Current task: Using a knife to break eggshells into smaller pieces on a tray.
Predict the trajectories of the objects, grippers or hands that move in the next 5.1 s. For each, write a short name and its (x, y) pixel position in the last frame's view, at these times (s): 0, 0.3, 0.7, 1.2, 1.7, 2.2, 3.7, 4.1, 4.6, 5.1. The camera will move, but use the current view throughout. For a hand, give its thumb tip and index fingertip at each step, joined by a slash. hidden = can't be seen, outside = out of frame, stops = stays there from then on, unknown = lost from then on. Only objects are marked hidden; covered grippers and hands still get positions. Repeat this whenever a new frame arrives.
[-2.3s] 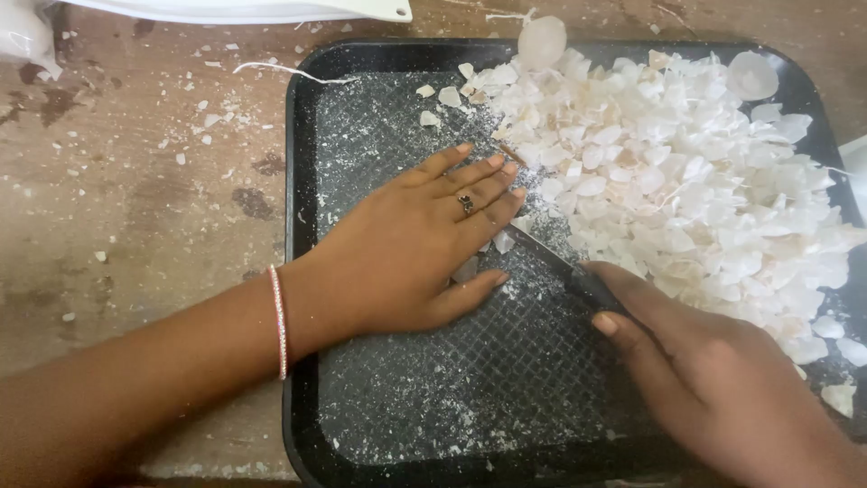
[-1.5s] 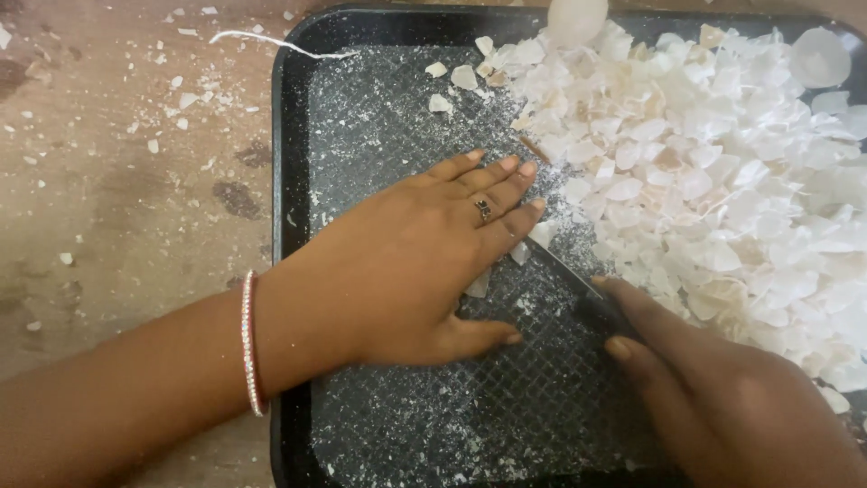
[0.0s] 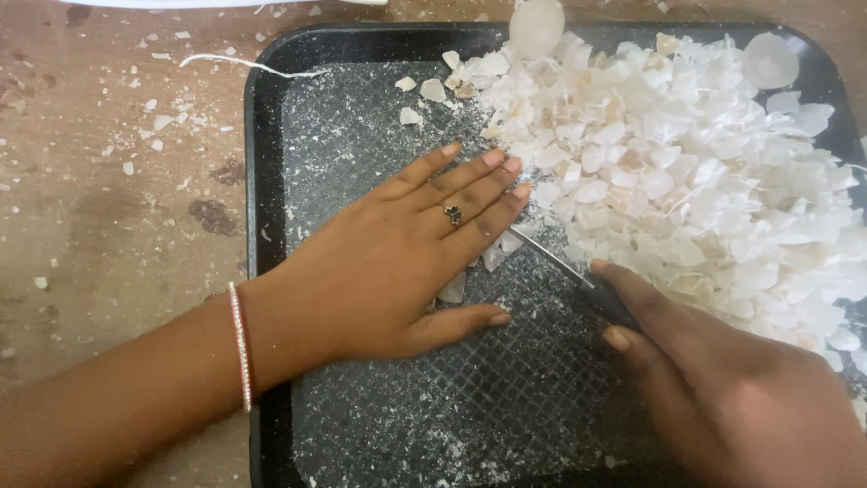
knife with black and blue handle: (574, 277) (576, 280) (575, 278) (564, 272) (582, 264) (555, 288) (525, 304) (559, 271) (541, 297) (550, 275)
left hand: (503, 318)/(518, 192) (502, 323)/(518, 186) (505, 334)/(521, 186) (499, 326)/(511, 184) (510, 312)/(531, 171) (508, 276)/(513, 144) (472, 238)/(463, 122) (467, 239)/(457, 120) (456, 218)/(441, 109) (454, 225)/(439, 113)
right hand: (611, 355)/(608, 279) (606, 343)/(603, 271) (600, 355)/(599, 275) (591, 338)/(583, 258) (609, 336)/(603, 249) (592, 357)/(574, 281) (568, 375)/(552, 299) (607, 356)/(588, 272) (581, 379)/(564, 278) (602, 359)/(587, 277)

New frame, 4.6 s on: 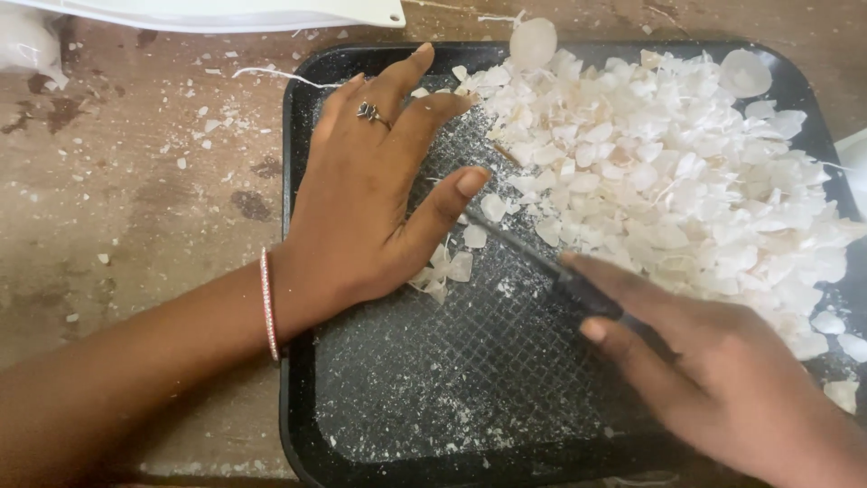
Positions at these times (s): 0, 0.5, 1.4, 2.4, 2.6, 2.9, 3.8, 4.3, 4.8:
knife with black and blue handle: (549, 268) (555, 247) (586, 223) (544, 259) (547, 262) (546, 266) (533, 261) (573, 237) (573, 252)
left hand: (471, 179)/(456, 97) (470, 181)/(455, 99) (491, 243)/(478, 201) (435, 203)/(504, 129) (450, 220)/(492, 165) (481, 246)/(492, 164) (478, 240)/(488, 161) (465, 191)/(458, 96) (353, 69)/(404, 96)
right hand: (587, 339)/(570, 252) (606, 319)/(590, 249) (618, 295)/(626, 253) (575, 329)/(577, 266) (583, 339)/(576, 268) (578, 339)/(573, 274) (563, 329)/(561, 256) (606, 314)/(608, 242) (619, 324)/(603, 252)

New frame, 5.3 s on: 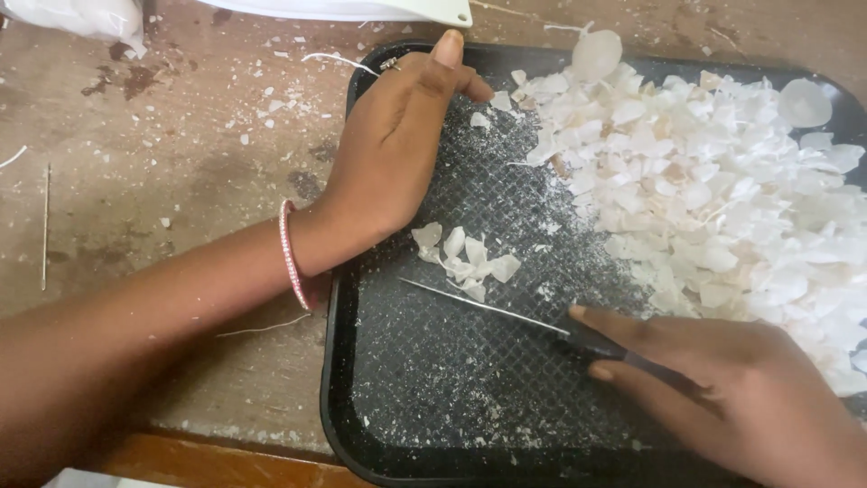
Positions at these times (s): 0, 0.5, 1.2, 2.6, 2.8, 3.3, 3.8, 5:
knife with black and blue handle: (558, 332) (632, 229) (604, 259) (613, 243) (604, 251) (598, 256) (592, 259) (589, 268)
small cluster of white shell-like flakes: (465, 260) (465, 260) (496, 189) (499, 195) (497, 197) (500, 197) (500, 202) hidden
left hand: (446, 56)/(478, 102) (472, 99)/(486, 128) (480, 156)/(476, 150) (501, 215)/(493, 176) (502, 214)/(496, 187) (510, 213)/(499, 187) (510, 220)/(493, 194) (507, 265)/(531, 172)
right hand: (600, 387)/(580, 319) (675, 300)/(681, 256) (635, 323)/(649, 274) (653, 312)/(657, 276) (640, 314)/(649, 275) (627, 323)/(639, 282) (624, 329)/(633, 272) (614, 343)/(622, 274)

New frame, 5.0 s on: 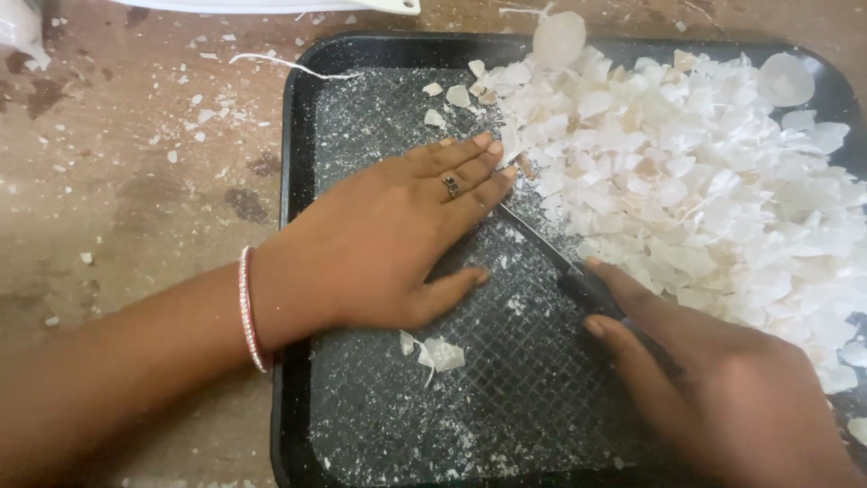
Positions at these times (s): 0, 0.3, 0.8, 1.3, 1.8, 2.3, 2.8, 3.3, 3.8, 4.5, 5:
knife with black and blue handle: (566, 266) (570, 270) (578, 256) (562, 271) (592, 250) (561, 276) (565, 261) (571, 256) (572, 253) (565, 262) (558, 264)
small cluster of white shell-like flakes: hidden hidden (434, 205) (450, 197) (468, 191) (469, 186) (461, 185) (462, 185) (457, 185) (467, 185) (464, 187)
left hand: (476, 272)/(498, 168) (492, 287)/(493, 170) (491, 206)/(484, 127) (406, 174)/(406, 177) (443, 203)/(407, 196) (434, 202)/(399, 197) (445, 199)/(415, 192) (477, 217)/(428, 188) (454, 214)/(435, 176) (426, 193)/(451, 182) (430, 201)/(457, 172)
right hand: (595, 345)/(601, 270) (600, 345)/(602, 272) (616, 329)/(624, 262) (605, 355)/(606, 280) (636, 333)/(643, 262) (592, 356)/(594, 278) (603, 346)/(610, 260) (609, 337)/(614, 258) (604, 321)/(621, 258) (595, 339)/(596, 260) (592, 345)/(594, 264)

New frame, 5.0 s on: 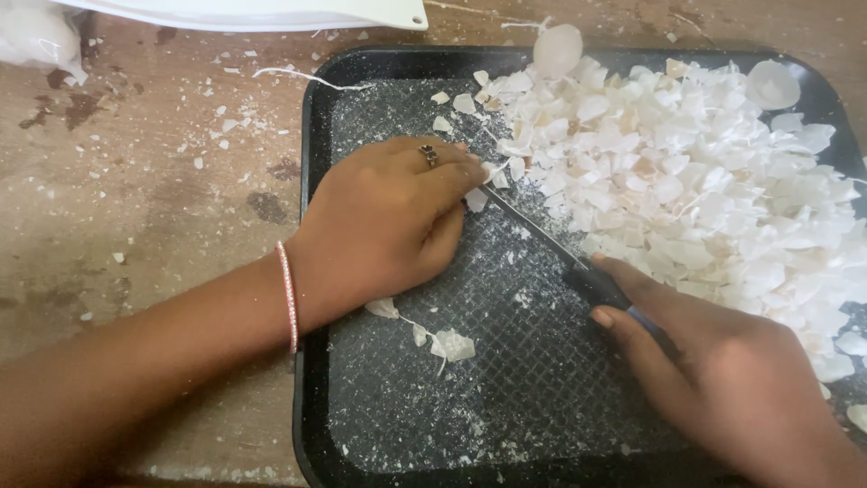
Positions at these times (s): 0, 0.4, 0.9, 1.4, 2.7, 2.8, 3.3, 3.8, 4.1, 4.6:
knife with black and blue handle: (569, 260) (575, 258) (578, 264) (577, 261) (562, 265) (559, 266) (564, 267) (555, 263) (556, 292) (595, 244)
left hand: (451, 200)/(476, 173) (453, 195)/(477, 173) (491, 209)/(488, 187) (431, 181)/(483, 148) (438, 200)/(466, 187) (425, 199)/(456, 201) (426, 206)/(470, 179) (438, 190)/(453, 186) (379, 133)/(439, 124) (389, 118)/(419, 108)
right hand: (603, 336)/(603, 260) (608, 329)/(614, 255) (603, 334)/(613, 260) (622, 339)/(631, 266) (595, 340)/(600, 277) (597, 341)/(596, 275) (592, 341)/(594, 273) (585, 328)/(591, 266) (588, 352)/(578, 285) (631, 305)/(628, 248)

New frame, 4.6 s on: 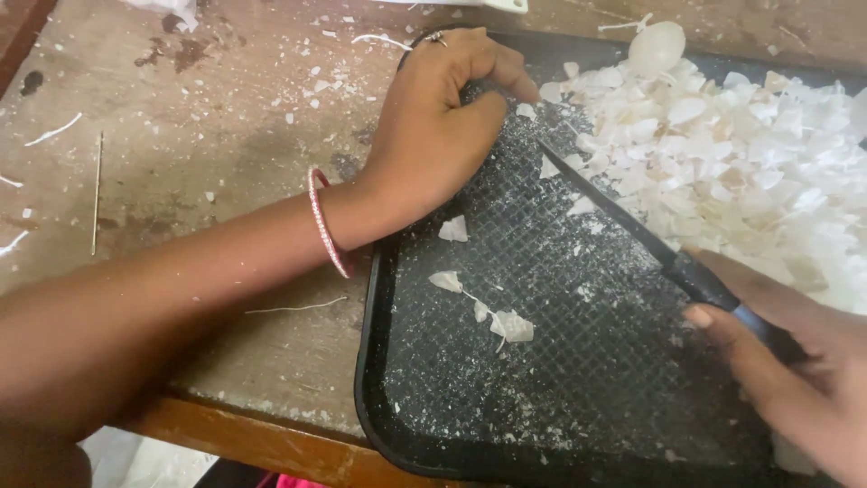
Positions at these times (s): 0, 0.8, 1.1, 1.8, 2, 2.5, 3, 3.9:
knife with black and blue handle: (667, 258) (661, 262) (649, 270) (630, 284) (631, 284) (635, 284) (636, 295) (637, 282)
single white shell-like fragment: (454, 229) (515, 212) (559, 228) (561, 233) stops
left hand: (486, 102)/(517, 95) (512, 217)/(497, 205) (556, 236)/(525, 239) (557, 235)/(552, 183) (555, 230)/(568, 198) (560, 236)/(578, 199) (544, 237)/(570, 195) (568, 249)/(582, 197)
right hand: (698, 324)/(702, 266) (688, 331)/(711, 272) (676, 337)/(695, 284) (658, 358)/(665, 293) (655, 359)/(669, 295) (665, 363)/(676, 299) (661, 371)/(667, 305) (665, 348)/(667, 282)

